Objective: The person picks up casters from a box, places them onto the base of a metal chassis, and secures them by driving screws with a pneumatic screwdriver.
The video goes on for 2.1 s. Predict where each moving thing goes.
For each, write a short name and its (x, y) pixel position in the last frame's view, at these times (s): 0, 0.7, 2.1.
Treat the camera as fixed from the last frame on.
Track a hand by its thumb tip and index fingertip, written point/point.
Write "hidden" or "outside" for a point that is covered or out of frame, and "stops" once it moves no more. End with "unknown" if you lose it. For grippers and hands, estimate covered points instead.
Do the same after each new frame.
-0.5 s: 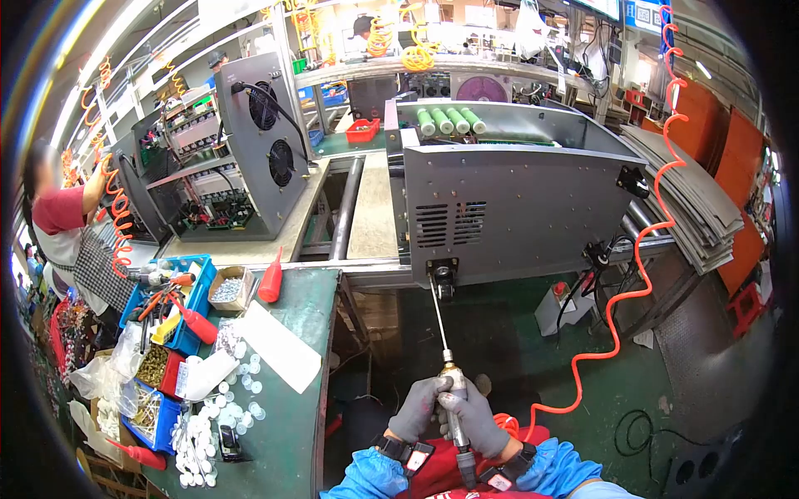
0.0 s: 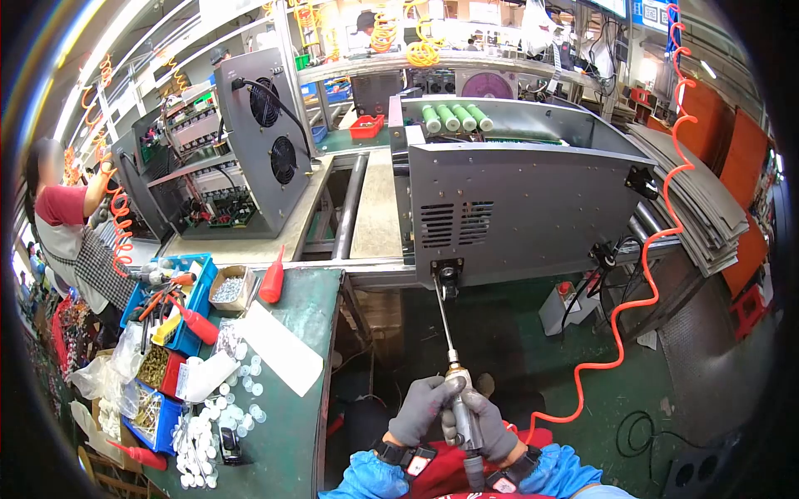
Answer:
pneumatic screwdriver: (461, 393) (459, 391) (497, 463)
left hand: (458, 379)/(460, 393) (454, 380)/(458, 392) (389, 366)/(405, 374)
right hand: (467, 394)/(449, 396) (463, 392)/(447, 392) (493, 491)/(491, 455)

